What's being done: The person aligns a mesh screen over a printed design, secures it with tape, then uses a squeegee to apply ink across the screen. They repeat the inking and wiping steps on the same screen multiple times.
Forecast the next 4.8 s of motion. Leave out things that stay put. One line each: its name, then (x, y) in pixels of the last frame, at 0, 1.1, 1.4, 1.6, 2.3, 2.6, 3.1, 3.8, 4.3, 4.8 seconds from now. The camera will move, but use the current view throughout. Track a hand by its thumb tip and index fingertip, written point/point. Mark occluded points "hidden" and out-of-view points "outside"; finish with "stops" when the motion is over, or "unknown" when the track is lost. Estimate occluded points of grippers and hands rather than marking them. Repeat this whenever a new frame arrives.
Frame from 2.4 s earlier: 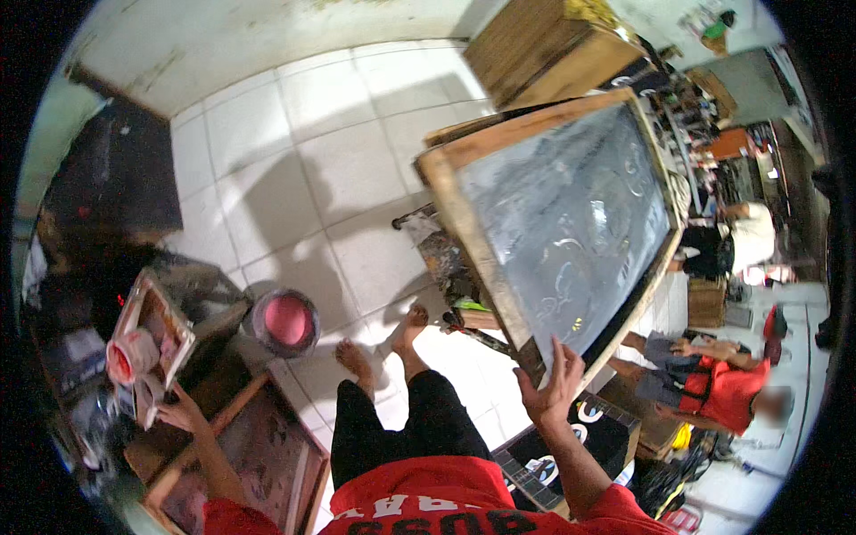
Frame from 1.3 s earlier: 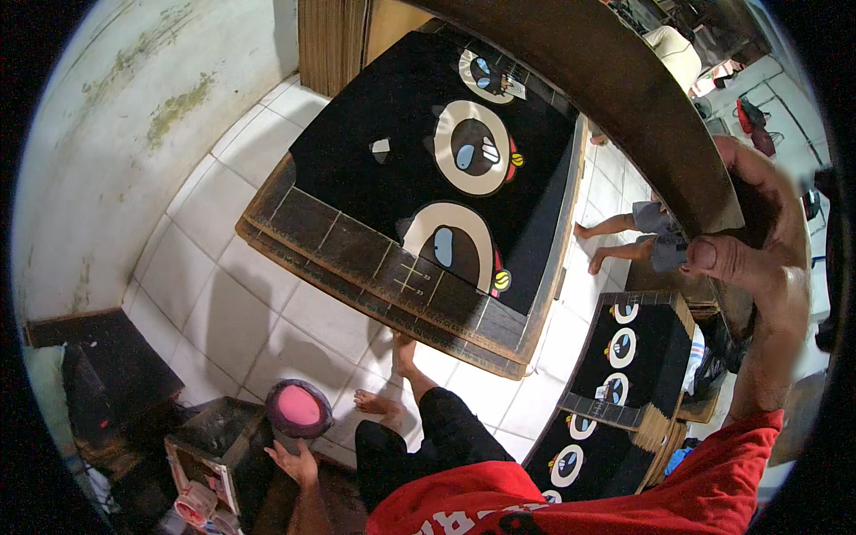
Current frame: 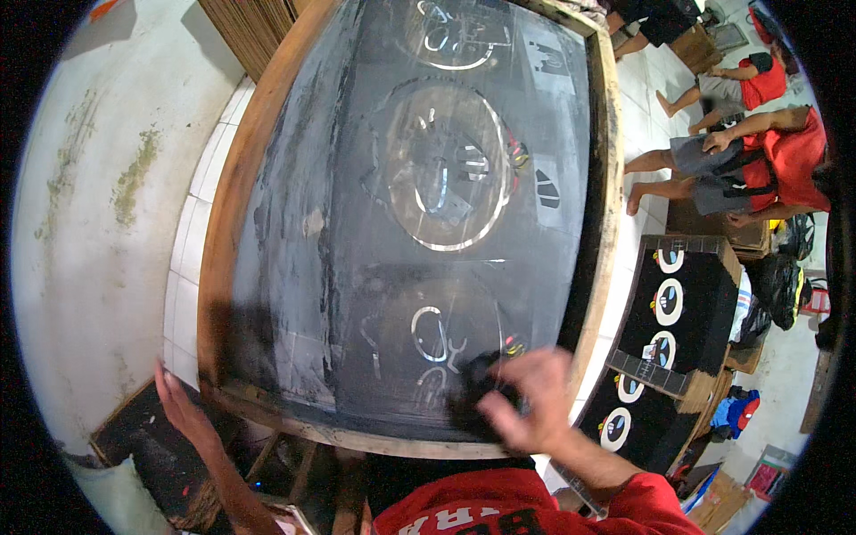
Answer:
left hand: (168, 382)/(157, 363) (230, 301)/(213, 247) (225, 308)/(201, 249) (224, 310)/(197, 253) (226, 305)/(203, 251) (225, 302)/(208, 247) (228, 298)/(214, 248) (225, 308)/(201, 255) (221, 312)/(197, 257) (225, 309)/(204, 252)
right hand: (492, 400)/(505, 365) (575, 329)/(599, 309) (576, 333)/(600, 311) (575, 336)/(601, 310) (574, 336)/(601, 312) (572, 337)/(600, 311) (579, 340)/(612, 311) stops

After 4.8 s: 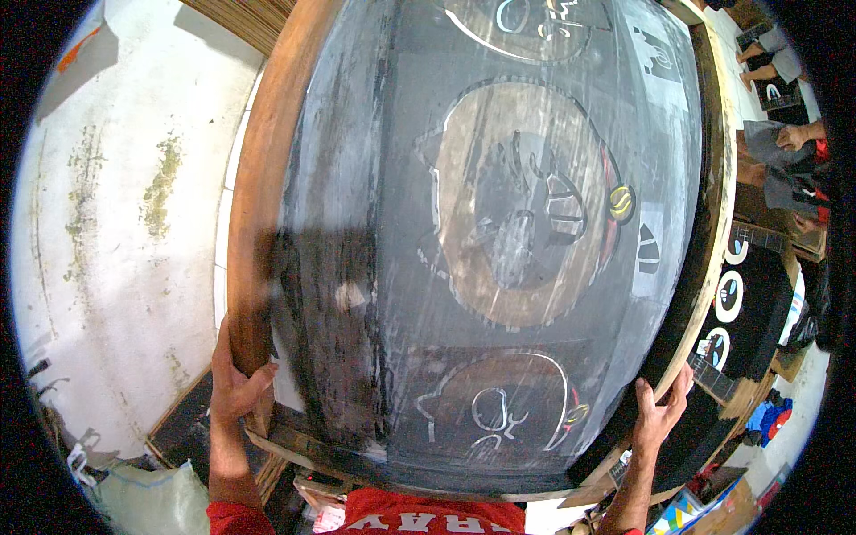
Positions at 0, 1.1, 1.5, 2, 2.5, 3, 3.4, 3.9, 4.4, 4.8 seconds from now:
left hand: (270, 369)/(236, 307) (262, 365)/(233, 310) (259, 362)/(231, 304) (256, 361)/(227, 303) (255, 364)/(222, 305) (265, 364)/(238, 306) (261, 365)/(230, 313) (253, 363)/(222, 304) (248, 364)/(215, 306) (246, 365)/(212, 310)

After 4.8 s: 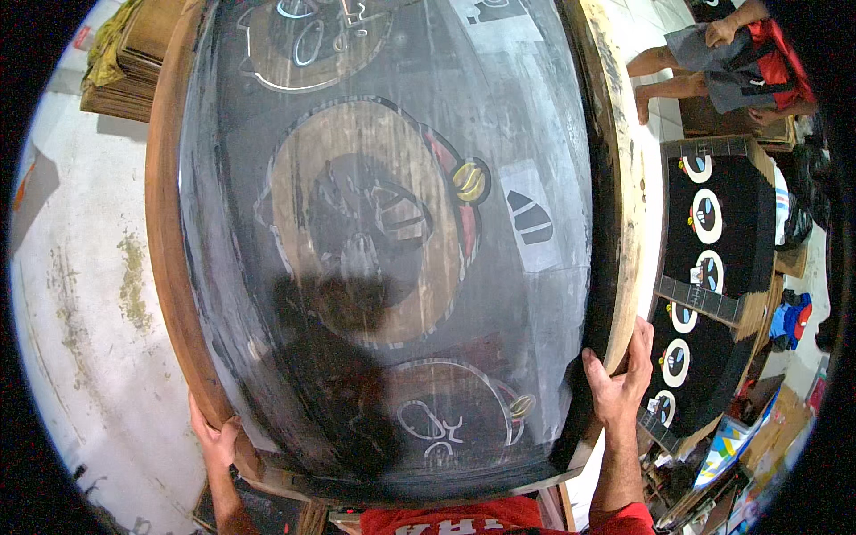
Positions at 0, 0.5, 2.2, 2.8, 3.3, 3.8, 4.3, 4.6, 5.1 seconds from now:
large wooden-framed gray mesh screen: (372, 227) (372, 229) (365, 235) (363, 250) (486, 374) stops
small red-stained squeegee card: hidden hidden hidden hidden hidden outside outside (359, 533) (509, 451)
left hand: (232, 422)/(192, 381) (232, 421)/(191, 382) (223, 399)/(187, 366) (206, 395)/(185, 373) (251, 463)/(220, 476) (479, 510)/(467, 506) (505, 499)/(496, 499) (500, 500)/(490, 502) (486, 499)/(476, 495)
right hand: (590, 358)/(619, 317) (590, 358)/(619, 317) (609, 336)/(638, 303) (626, 324)/(639, 291) (618, 355)/(680, 297) (426, 526)/(396, 520) (362, 510)/(339, 511) (358, 512)/(344, 501) (523, 434)/(523, 416)

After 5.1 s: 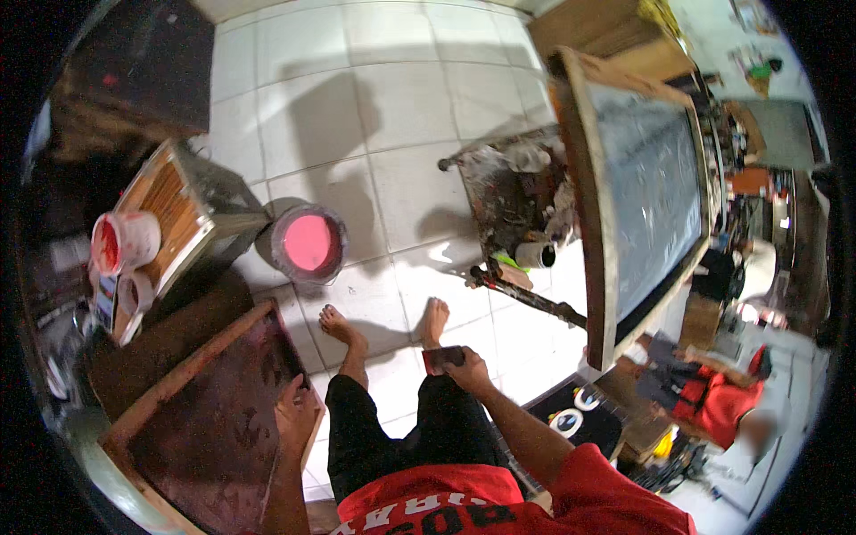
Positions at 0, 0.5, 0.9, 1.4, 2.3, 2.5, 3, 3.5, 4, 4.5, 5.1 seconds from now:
small red-stained squeegee card: (444, 358) (506, 387) (543, 405) (536, 403) (569, 333) (604, 317) (642, 340) (615, 320) (589, 307) (624, 349) (612, 342)
white jar of black ink: (535, 255) (535, 255) (535, 255) (525, 238) (567, 282) (582, 290) (598, 306) (577, 310) (570, 318) (580, 311) (578, 318)
left hand: (310, 394)/(301, 377) (465, 388)/(469, 370) (524, 273)/(523, 251) (519, 251)/(496, 240) (549, 289)/(563, 267) (568, 298)/(579, 273) (586, 309)/(602, 293) (566, 327)/(574, 290) (555, 326)/(570, 299) (563, 320)/(581, 291) (564, 324)/(581, 299)
right hand: (441, 364)/(453, 351) (495, 391)/(495, 386) (537, 412)/(536, 411) (532, 410)/(528, 410) (557, 343)/(554, 338) (585, 324)/(588, 318) (626, 336)/(640, 332) (602, 317)/(605, 309) (576, 306)/(575, 298) (602, 343)/(612, 336) (587, 328)/(590, 321)

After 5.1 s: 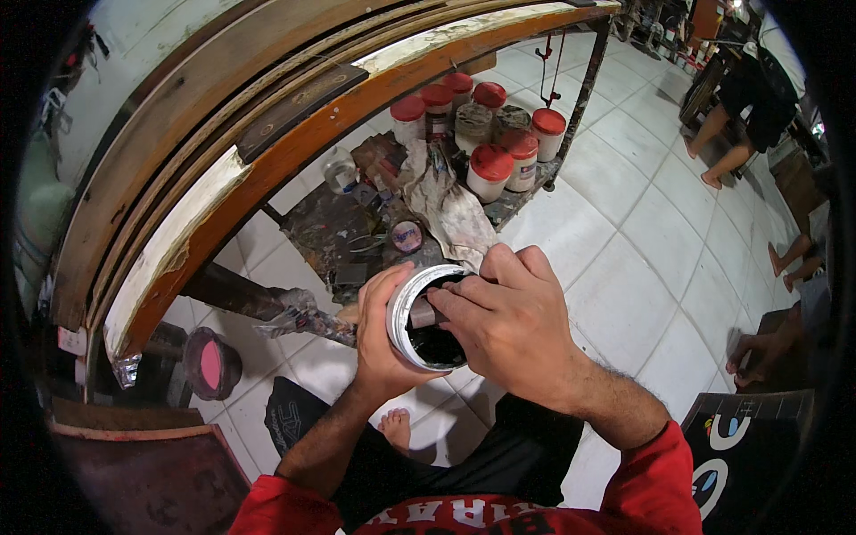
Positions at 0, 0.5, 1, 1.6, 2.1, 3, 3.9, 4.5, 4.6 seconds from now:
small red-stained squeegee card: (428, 310) (427, 309) (438, 301) (468, 287) (513, 244) (561, 243) (684, 166) outside outside
white jar of black ink: (431, 318) (428, 318) (439, 312) (447, 303) (446, 287) (401, 253) hidden hidden hidden
left hand: (457, 355)/(406, 270) (454, 355)/(403, 269) (459, 353)/(410, 269) (461, 338)/(410, 264) (467, 324)/(408, 255) (427, 265)/(380, 256) (513, 386)/(484, 326) (128, 124)/(136, 82) (157, 99)/(158, 71)
right hand: (461, 327)/(447, 303) (455, 320)/(447, 304) (465, 317)/(459, 292) (499, 304)/(500, 266) (546, 235)/(541, 224) (589, 264)/(581, 263) (694, 207)/(676, 174) outside outside

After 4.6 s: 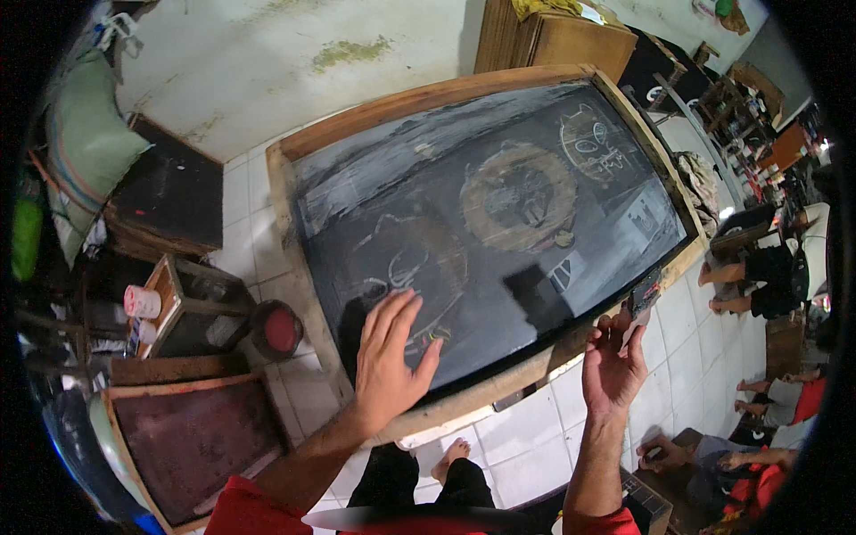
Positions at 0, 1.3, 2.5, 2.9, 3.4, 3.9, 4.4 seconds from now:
small red-stained squeegee card: (641, 304) (659, 270) (526, 188) (499, 193) (495, 193) (507, 188) (500, 197)
left hand: (437, 347)/(421, 302) (458, 292)/(417, 206) (475, 287)/(421, 210) stops
right hand: (646, 330)/(631, 311) (658, 287)/(647, 266) (524, 191)/(544, 172) (494, 196)/(508, 173) (494, 196)/(505, 173) (495, 193)/(510, 172) (497, 204)/(507, 184)

